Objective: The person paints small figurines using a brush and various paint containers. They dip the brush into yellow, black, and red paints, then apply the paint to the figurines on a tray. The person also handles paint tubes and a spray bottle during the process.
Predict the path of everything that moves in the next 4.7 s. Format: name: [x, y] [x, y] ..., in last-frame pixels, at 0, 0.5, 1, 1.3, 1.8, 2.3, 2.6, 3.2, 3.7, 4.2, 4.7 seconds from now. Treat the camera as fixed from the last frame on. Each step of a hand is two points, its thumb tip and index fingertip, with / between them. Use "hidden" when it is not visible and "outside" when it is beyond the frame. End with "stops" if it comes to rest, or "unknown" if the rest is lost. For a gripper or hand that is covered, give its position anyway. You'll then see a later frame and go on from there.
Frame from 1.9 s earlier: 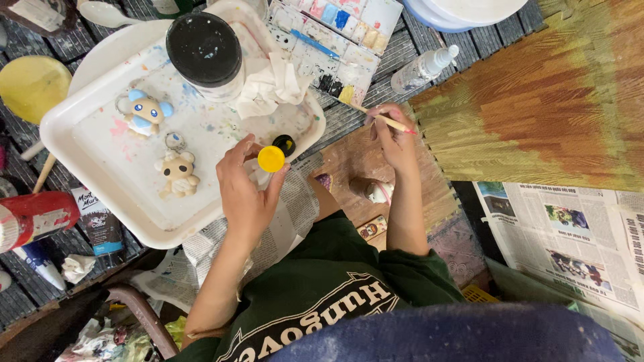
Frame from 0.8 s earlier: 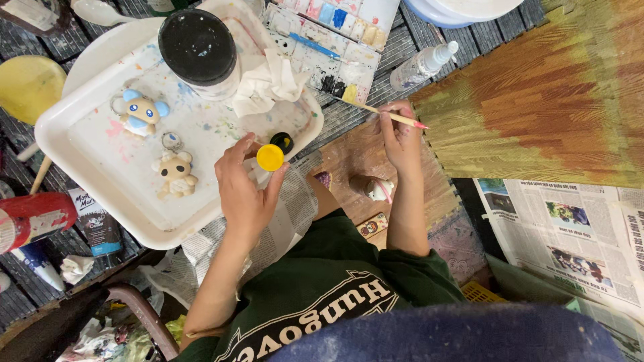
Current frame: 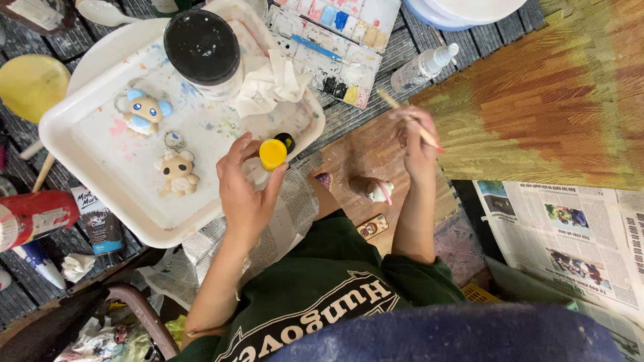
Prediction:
wooden paintbrush with red end: [411, 121] [303, 131] [306, 145] [298, 161] [267, 156] [216, 184] [170, 204] [147, 192] [232, 180] [259, 182] [300, 168]
small yellow paint bottle: [273, 154] [253, 165] [260, 171] [262, 186] [239, 194] [180, 226] [169, 241] [36, 249] [77, 180] stops
black bottle cap: [285, 142] [285, 142] [281, 167] [277, 182] [255, 182] [191, 209] [175, 225] [27, 236] [60, 184] stops
black and white paint tube: [98, 220] [98, 220] [98, 220] [98, 220] [98, 220] [98, 220] [98, 220] [98, 220] [99, 219] [99, 218] [291, 188]
left hand: [284, 169]/[247, 138] [259, 177]/[237, 157] [263, 185]/[249, 162] [264, 200]/[259, 177] [247, 209]/[222, 187] [193, 235]/[156, 222] [176, 250]/[140, 247] [47, 248]/outside [80, 217]/[43, 218] [117, 243]/[85, 234] [286, 218]/[254, 177]
right hand: [407, 118]/[397, 114] [280, 160]/[295, 133] [283, 188]/[300, 159] [287, 196]/[297, 175] [252, 196]/[263, 167] [208, 223]/[207, 196] [165, 237]/[161, 216] [134, 216]/[135, 205] [222, 192]/[214, 182] [250, 204]/[244, 186] [270, 197]/[289, 162]

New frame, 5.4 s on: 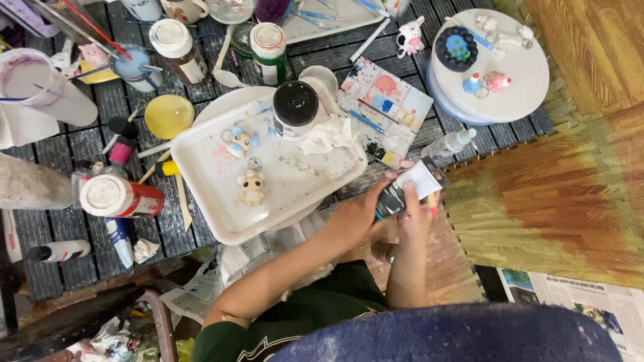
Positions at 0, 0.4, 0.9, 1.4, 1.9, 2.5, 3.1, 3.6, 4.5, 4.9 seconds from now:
wooden paintbrush with red end: [431, 197] [418, 172] [435, 176] [451, 165] [467, 155] [465, 217] [425, 197] [415, 191] stops
black and white paint tube: [410, 188] [410, 213] [420, 206] [439, 198] [441, 172] [392, 125] [387, 117] [390, 116] [397, 122] [394, 120]
small black tube cap: hidden [381, 233] [381, 219] [372, 241] hidden hidden hidden hidden hidden hidden
left hand: [392, 217]/[383, 183] [385, 220]/[382, 244] [383, 210]/[385, 223] [375, 230]/[387, 227] [426, 200]/[416, 184] [404, 148]/[409, 155] [395, 142]/[395, 136] [398, 142]/[397, 141] [403, 145]/[401, 146] [401, 144]/[399, 146]
right hand: [408, 184]/[417, 167] [461, 191]/[436, 183] [480, 202]/[453, 191] [492, 179]/[464, 181] [455, 152]/[456, 151] [461, 223]/[455, 210] [430, 191]/[427, 193] [420, 187]/[419, 187] [421, 180]/[418, 182] [421, 181]/[418, 184]

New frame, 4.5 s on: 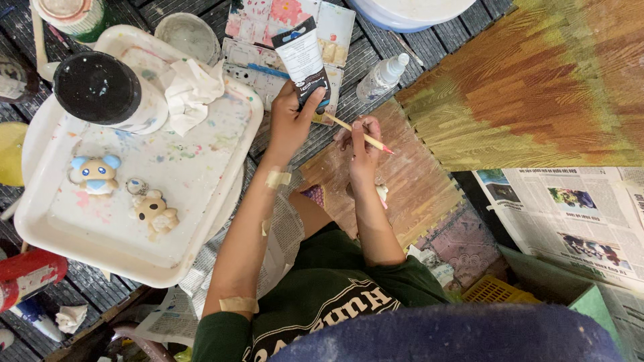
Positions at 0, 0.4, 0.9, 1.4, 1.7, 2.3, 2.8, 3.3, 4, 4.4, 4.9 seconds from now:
wooden paintbrush with red end: [357, 133] [358, 135] [352, 136] [358, 123] [354, 118] [347, 121] [352, 108] [351, 105] [349, 102] [348, 97] [341, 105]
black and white paint tube: [303, 63] [299, 62] [295, 62] [283, 158] [203, 192] [206, 192] [230, 187] [250, 183] stops
left hand: [320, 91]/[321, 91] [319, 90]/[319, 92] [315, 87]/[317, 89] [291, 186]/[303, 194] [224, 222]/[246, 224] [230, 221]/[249, 219] [250, 216]/[259, 216] [266, 211]/[272, 209] stops
right hand: [358, 123]/[356, 125] [359, 124]/[357, 128] [357, 127]/[354, 130] [350, 118]/[349, 119] [346, 116]/[348, 115] [342, 114]/[344, 115] [340, 103]/[343, 109] [339, 103]/[340, 109] [332, 102]/[333, 107] [335, 94]/[337, 102] [325, 104]/[329, 109]

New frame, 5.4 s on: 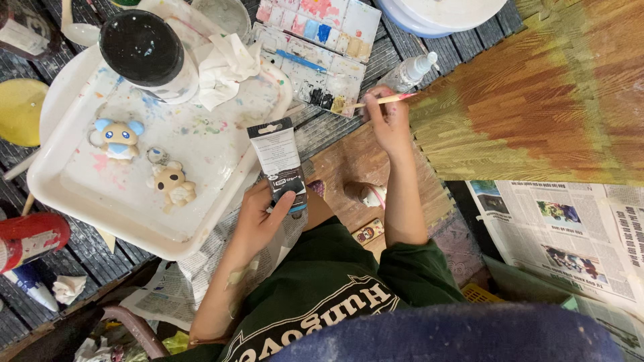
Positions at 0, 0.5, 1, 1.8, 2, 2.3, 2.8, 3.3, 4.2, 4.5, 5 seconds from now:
wooden paintbrush with red end: [380, 101] [382, 98] [379, 98] [380, 96] [380, 97] [380, 97] [378, 97] [379, 98] [379, 101] [374, 107] [367, 113]
black and white paint tube: [278, 164] [276, 163] [279, 163] [279, 163] [278, 164] [279, 164] [286, 163] [290, 161] [297, 157] [295, 153] [291, 161]
left hand: [292, 193]/[297, 191] [291, 193]/[295, 190] [293, 192]/[296, 189] [293, 193]/[297, 191] [293, 192]/[296, 192] [293, 193]/[296, 192] [298, 192]/[299, 189] [301, 189]/[304, 186] [305, 185]/[307, 184] [305, 178]/[304, 177] [302, 187]/[302, 183]
right hand: [368, 95]/[367, 101] [366, 93]/[365, 97] [368, 92]/[366, 98] [367, 92]/[365, 99] [370, 91]/[368, 97] [368, 91]/[366, 98] [364, 92]/[362, 99] [368, 90]/[365, 96] [372, 96]/[369, 100] [362, 103]/[361, 104] [356, 109]/[357, 110]

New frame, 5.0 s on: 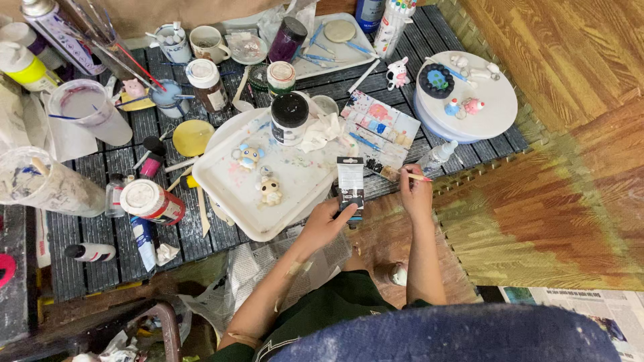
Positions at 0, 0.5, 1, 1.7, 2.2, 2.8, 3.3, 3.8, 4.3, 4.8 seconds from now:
wooden paintbrush with red end: [411, 175] [431, 160] [459, 178] [482, 190] [451, 166] [398, 148] [340, 128] [307, 128] [259, 140] [206, 149]
black and white paint tube: [350, 188] [368, 179] [410, 197] [426, 208] [402, 193] [356, 174] [307, 169] [270, 169] [237, 188] [195, 202]
small black tube cap: hidden hidden [373, 206] [386, 217] [363, 211] [317, 194] [280, 201] [239, 201] [222, 223] [183, 235]
left hand: [355, 207]/[353, 209] [371, 201]/[369, 201] [376, 218]/[376, 194] [394, 226]/[387, 194] [358, 205]/[365, 215] [316, 206]/[310, 175] [284, 211]/[267, 178] [249, 211]/[237, 186] [218, 221]/[208, 198] [201, 225]/[169, 216]
right hand: [403, 170]/[403, 172] [428, 156]/[421, 156] [450, 162]/[447, 173] [483, 182]/[475, 189] [456, 159]/[447, 165] [405, 137]/[396, 145] [335, 117]/[336, 127] [300, 120]/[300, 130] [240, 139]/[249, 145] [182, 146]/[195, 154]

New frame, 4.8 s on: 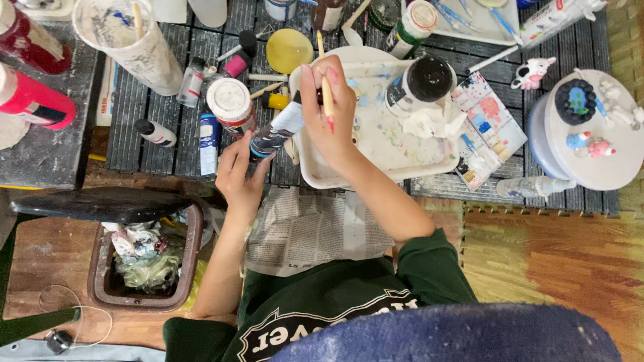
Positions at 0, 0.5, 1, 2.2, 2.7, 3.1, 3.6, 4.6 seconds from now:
wooden paintbrush with red end: [326, 83] [245, 94] [236, 93] [475, 226] [473, 246] [472, 233] [486, 224] [486, 214]
black and white paint tube: [278, 131] [262, 154] [273, 140] [273, 140] [273, 140] hidden hidden hidden
small black tube cap: [253, 158] [258, 172] [268, 158] [268, 158] [268, 158] hidden hidden hidden
red paint jar: [236, 115] [236, 115] [239, 128] [399, 230] [376, 233] [383, 235] [380, 245] [397, 226]
white jar lid with red inside: [228, 99] [228, 99] [233, 109] [446, 215] [449, 234] [447, 230] [455, 205] [441, 182]
left hand: [269, 155]/[249, 133] [273, 163]/[248, 150] [257, 141]/[212, 116] [422, 244]/[431, 211] [415, 224]/[405, 247] [418, 237]/[418, 225] [406, 250]/[414, 228] [423, 237]/[429, 198]
right hand: [305, 69]/[314, 84] [223, 124]/[235, 94] [222, 135]/[227, 92] [441, 230]/[474, 215] [431, 253]/[458, 246] [431, 247]/[465, 232] [429, 212]/[474, 209] [488, 209]/[483, 212]

